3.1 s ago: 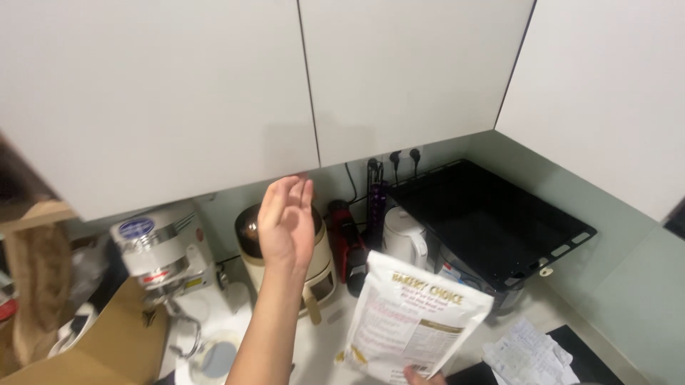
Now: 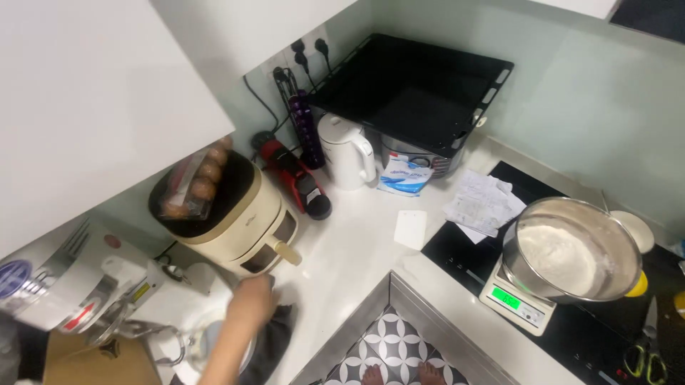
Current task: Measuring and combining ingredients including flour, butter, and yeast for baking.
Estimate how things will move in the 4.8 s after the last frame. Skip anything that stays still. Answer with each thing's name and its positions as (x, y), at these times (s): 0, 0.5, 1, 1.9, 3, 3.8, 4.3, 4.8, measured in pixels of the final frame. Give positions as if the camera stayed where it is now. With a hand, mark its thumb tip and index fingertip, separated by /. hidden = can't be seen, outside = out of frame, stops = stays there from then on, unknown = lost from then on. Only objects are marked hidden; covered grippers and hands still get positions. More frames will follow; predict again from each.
yellow butter tub: (681, 305) (681, 305) (681, 305) (681, 305) (681, 305) outside (657, 294) (613, 284)
metal spoon: hidden outside outside outside outside outside (595, 307) (578, 297)
dark grey cloth: (273, 337) (263, 301) (240, 368) (221, 333) hidden hidden hidden hidden
white stand mixer: (123, 299) (123, 299) (123, 299) (127, 320) hidden hidden hidden hidden
left hand: (276, 292)/(269, 275) (283, 325)/(276, 301) outside (92, 263)/(48, 243) (471, 269)/(462, 270) (504, 207)/(488, 197) (664, 237)/(656, 252) (641, 281)/(635, 283)

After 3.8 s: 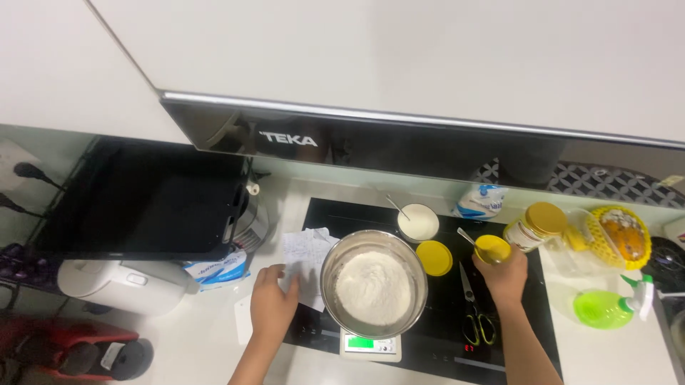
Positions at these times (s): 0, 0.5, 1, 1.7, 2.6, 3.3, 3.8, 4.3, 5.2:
yellow butter tub: (491, 251) (446, 282) (416, 292) (407, 285) (454, 286) (451, 290) (460, 296) (460, 299) (412, 316)
metal spoon: (472, 242) (426, 299) (412, 297) (387, 287) (355, 272) (361, 271) (352, 273) (357, 276) (401, 276)
left hand: (300, 279)/(283, 274) (386, 294)/(394, 302) (388, 348)/(389, 347) (359, 328)/(357, 336) (330, 321)/(335, 290) (325, 328)/(332, 291) (330, 317)/(337, 289) (333, 324)/(341, 293) (352, 330)/(368, 296)
right hand: (475, 258)/(506, 245) (440, 320)/(472, 257) (452, 279)/(423, 265) (413, 257)/(387, 262) (491, 272)/(462, 261) (482, 275)/(455, 263) (498, 278)/(468, 264) (499, 279)/(468, 266) (418, 270)/(396, 279)

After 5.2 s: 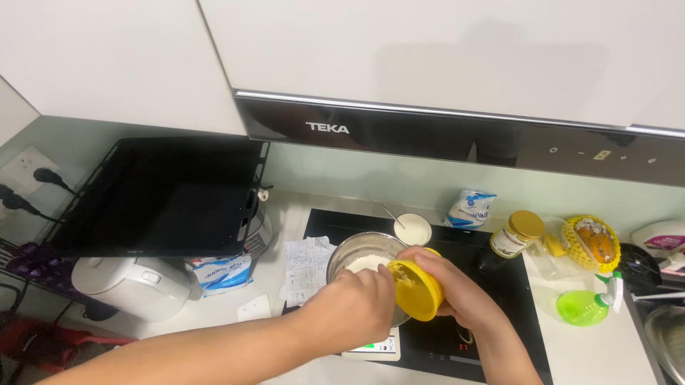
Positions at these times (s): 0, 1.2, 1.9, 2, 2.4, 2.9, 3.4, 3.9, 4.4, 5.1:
yellow butter tub: (415, 289) (442, 300) (433, 301) (433, 301) (433, 301) (439, 304) (442, 306) (429, 288) (432, 274) (437, 304)
metal spoon: (398, 278) (359, 278) (351, 290) (351, 291) (329, 291) (356, 277) (350, 264) (354, 287) (340, 286) (422, 304)
left hand: (365, 299)/(379, 268) (350, 298)/(359, 305) (341, 309)/(354, 314) (339, 310)/(350, 315) (319, 309)/(322, 316) (342, 306)/(346, 289) (337, 285)/(341, 291) (341, 305)/(348, 307) (326, 312)/(334, 313) (395, 332)/(397, 308)
right hand: (419, 250)/(399, 261) (428, 318)/(437, 285) (357, 310)/(350, 283) (356, 309)/(350, 281) (373, 294)/(374, 275) (386, 298)/(379, 270) (433, 327)/(460, 276) (433, 314)/(466, 273) (425, 284)/(451, 251) (446, 273)/(423, 239)

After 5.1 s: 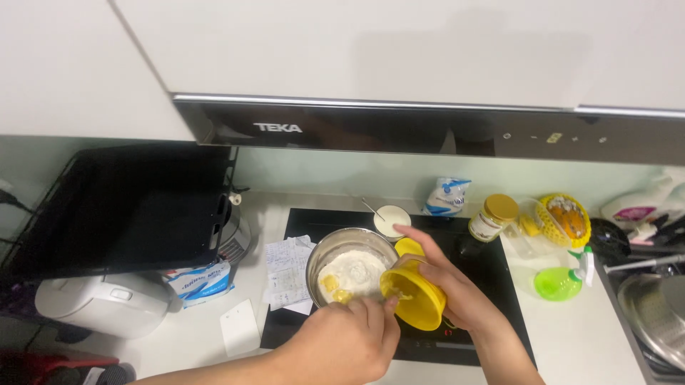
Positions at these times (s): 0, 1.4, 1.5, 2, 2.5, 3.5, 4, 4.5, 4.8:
yellow butter tub: (414, 295) (371, 252) (376, 243) (374, 255) (377, 249) (386, 254) (427, 238) (420, 298) (418, 289)
metal spoon: (398, 296) (368, 278) (359, 271) (349, 273) (343, 250) (385, 265) (384, 269) (335, 278) (342, 275)
left hand: (373, 327)/(374, 303) (341, 293)/(353, 284) (337, 292)/(350, 283) (324, 303)/(335, 278) (337, 291)/(341, 268) (374, 310)/(375, 280) (362, 294)/(375, 286) (320, 295)/(329, 287) (329, 292)/(338, 284)
right hand: (420, 263)/(398, 230) (391, 223)/(383, 192) (399, 215)/(376, 198) (378, 216)/(362, 212) (403, 225)/(364, 208) (413, 228)/(397, 197) (439, 226)/(445, 206) (428, 287)/(442, 269) (375, 314)/(370, 272)

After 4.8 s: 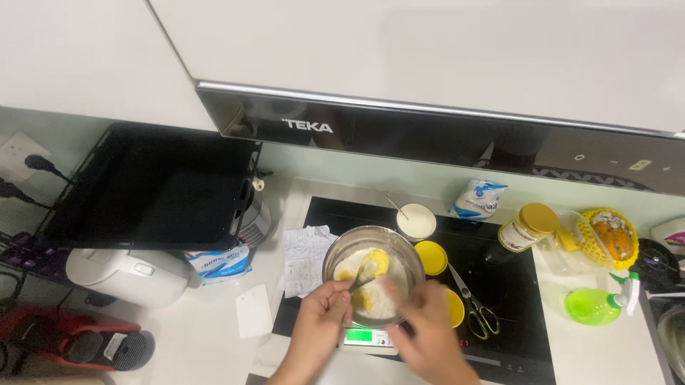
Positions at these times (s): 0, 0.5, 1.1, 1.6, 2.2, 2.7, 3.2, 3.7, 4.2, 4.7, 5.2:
yellow butter tub: (453, 308) (453, 308) (453, 308) (458, 296) (437, 315) (416, 298) (404, 300) (397, 304) (419, 302) (411, 300) (405, 290)
metal spoon: (361, 278) (347, 301) (356, 270) (347, 261) (407, 317) (396, 316) (368, 285) (388, 319) (388, 290) (393, 293) (404, 310)
left hand: (346, 294)/(356, 286) (326, 310)/(337, 304) (343, 297)/(351, 267) (328, 278)/(336, 268) (356, 342)/(380, 306) (374, 340)/(386, 322) (350, 337)/(364, 306) (357, 362)/(371, 316) (367, 344)/(377, 314) (372, 360)/(375, 308) (378, 346)/(382, 311)
right hand: (392, 325)/(392, 281) (380, 295)/(377, 267) (435, 299)/(435, 262) (435, 309)/(472, 269) (471, 331)/(434, 253) (455, 290)/(412, 237) (425, 265)/(390, 248) (418, 256)/(376, 260) (457, 277)/(406, 227) (448, 259)/(394, 232) (440, 257)/(397, 233)

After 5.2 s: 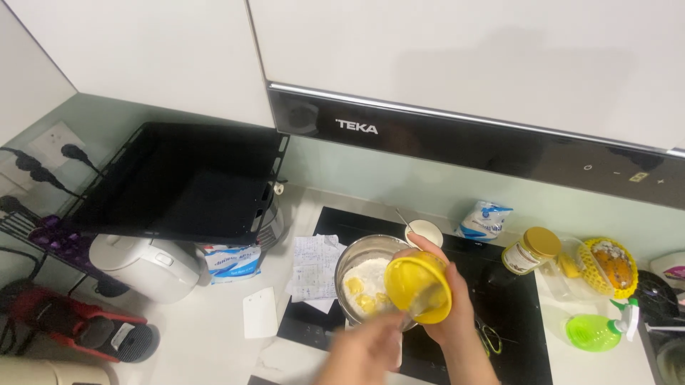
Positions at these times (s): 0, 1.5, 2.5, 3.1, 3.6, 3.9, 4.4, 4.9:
yellow butter tub: (418, 287) (403, 302) (391, 326) (447, 300) (452, 319) stops
metal spoon: (415, 308) (383, 302) (404, 312) (414, 321) (356, 294) (359, 290) (357, 291) (346, 288)
left hand: (389, 340)/(394, 308) (363, 320)/(374, 302) (384, 361)/(388, 320) (380, 339)/(390, 332) (336, 311)/(347, 307) (343, 313)/(349, 309) (340, 312)/(348, 309) (330, 302)/(339, 300)
right hand: (450, 260)/(410, 238) (426, 252)/(391, 259) (446, 280)/(410, 232) (473, 277)/(481, 242) (434, 328)/(472, 300) (443, 338)/(478, 296) (382, 314)/(376, 284) (363, 318)/(361, 278)

